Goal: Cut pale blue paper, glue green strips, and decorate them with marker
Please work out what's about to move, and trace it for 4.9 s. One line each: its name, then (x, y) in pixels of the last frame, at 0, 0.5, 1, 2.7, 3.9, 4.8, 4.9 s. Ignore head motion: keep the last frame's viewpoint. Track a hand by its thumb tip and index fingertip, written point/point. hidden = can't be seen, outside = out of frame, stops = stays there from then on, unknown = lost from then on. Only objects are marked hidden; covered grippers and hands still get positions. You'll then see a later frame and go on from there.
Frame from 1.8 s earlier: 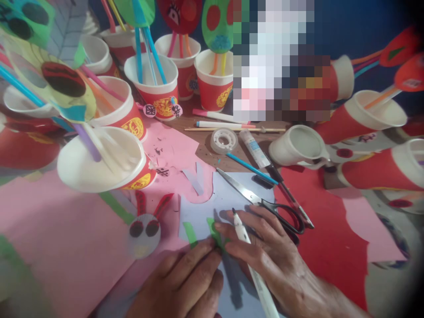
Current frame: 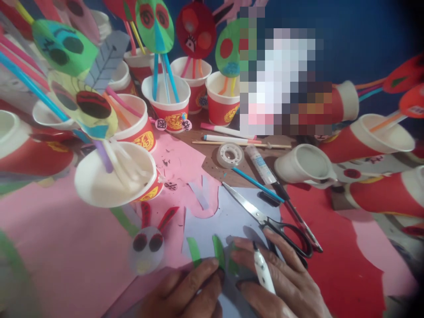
white marker with black tip: (264, 274) (242, 268) (243, 275) hidden outside outside outside
right hand: (254, 292)/(241, 288) (233, 285)/(223, 278) (246, 296)/(221, 283) unknown

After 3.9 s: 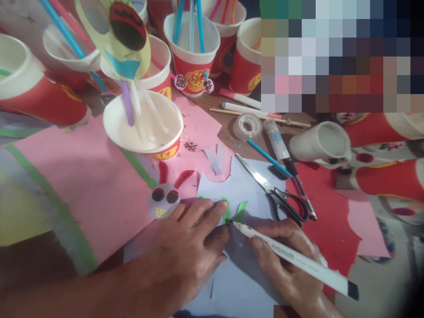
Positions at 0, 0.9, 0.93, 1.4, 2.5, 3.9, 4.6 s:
white marker with black tip: (295, 257) (291, 260) (291, 260) (289, 259) (289, 256) (298, 253) (284, 250)
right hand: (255, 235)/(259, 237) (251, 237)/(256, 240) (251, 237)/(256, 240) (250, 237)/(256, 239) (249, 233)/(254, 234) (261, 233)/(266, 230) (254, 232)/(257, 231)

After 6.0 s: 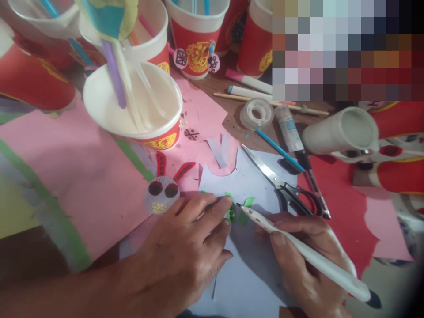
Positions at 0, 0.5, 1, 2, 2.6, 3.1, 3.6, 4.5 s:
white marker with black tip: (307, 254) (306, 255) (286, 255) (305, 265) (299, 252) (296, 252) (298, 255) (299, 251)
right hand: (272, 230)/(277, 230) (273, 236)/(273, 223) (252, 248)/(255, 239) (289, 268)/(268, 224) (267, 231)/(263, 220) (264, 226)/(259, 221) (266, 225)/(262, 223) (266, 236)/(261, 218)

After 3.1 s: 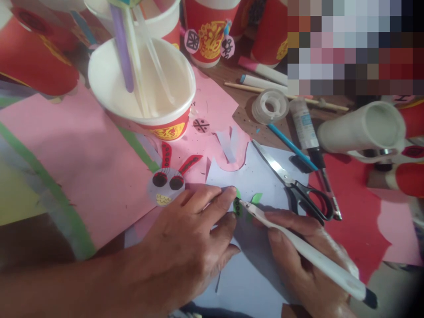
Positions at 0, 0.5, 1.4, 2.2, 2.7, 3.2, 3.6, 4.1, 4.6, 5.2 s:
white marker with black tip: (308, 253) (310, 256) (312, 252) (286, 245) (306, 249) (306, 247) (302, 244) stops
right hand: (274, 224)/(269, 219) (275, 223)/(271, 221) (275, 234)/(271, 216) (263, 227)/(252, 218) (275, 235)/(273, 215) (275, 224)/(270, 216) (271, 222)/(267, 215) stops

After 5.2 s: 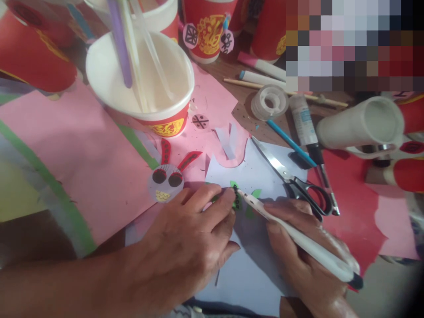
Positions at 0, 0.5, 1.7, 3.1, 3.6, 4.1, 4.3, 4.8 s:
white marker with black tip: (299, 238) (330, 244) (368, 272) (337, 272) (341, 276) (346, 276) (354, 273) (302, 247)
left hand: (236, 237)/(233, 215) (233, 235)/(235, 215) (235, 257)/(235, 251) (238, 254)/(237, 246) (237, 255)/(237, 249) (235, 255)/(237, 248) (235, 255)/(234, 248) (242, 256)/(236, 254)
right hand: (270, 219)/(265, 210) (291, 222)/(299, 206) (320, 239)/(313, 228) (283, 234)/(285, 235) (287, 239)/(291, 241) (290, 240)/(292, 239) (294, 234)/(298, 224) (275, 216)/(269, 208)

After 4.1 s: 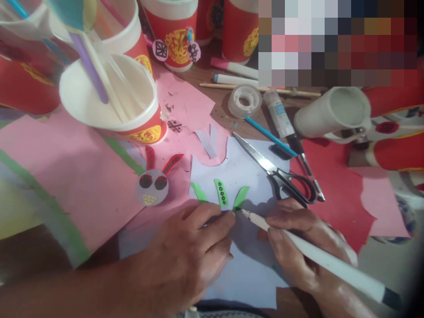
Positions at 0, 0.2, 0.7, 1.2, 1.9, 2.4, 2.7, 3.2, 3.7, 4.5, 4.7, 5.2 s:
white marker with black tip: (319, 257) (326, 253) (283, 235) (304, 247) (324, 267) (318, 260) (315, 259) (313, 258) (309, 241) (282, 231) (276, 231) (339, 259)
left hand: (225, 250)/(226, 243) (225, 250)/(223, 244) (230, 250)/(225, 249) (224, 244)/(225, 240) (231, 255)/(230, 240) (233, 253)/(230, 239) (233, 254)/(230, 238) (233, 252)/(230, 238) (235, 255)/(229, 239) (235, 250)/(231, 238) stops
right hand: (272, 230)/(271, 228) (276, 223)/(276, 213) (259, 209)/(250, 201) (270, 219)/(262, 208) (269, 228)/(272, 229) (266, 225)/(266, 226) (263, 223)/(263, 224) (263, 224)/(264, 226) (272, 212)/(265, 199) (268, 211)/(252, 199) (268, 212)/(248, 199) (303, 241)/(286, 199)

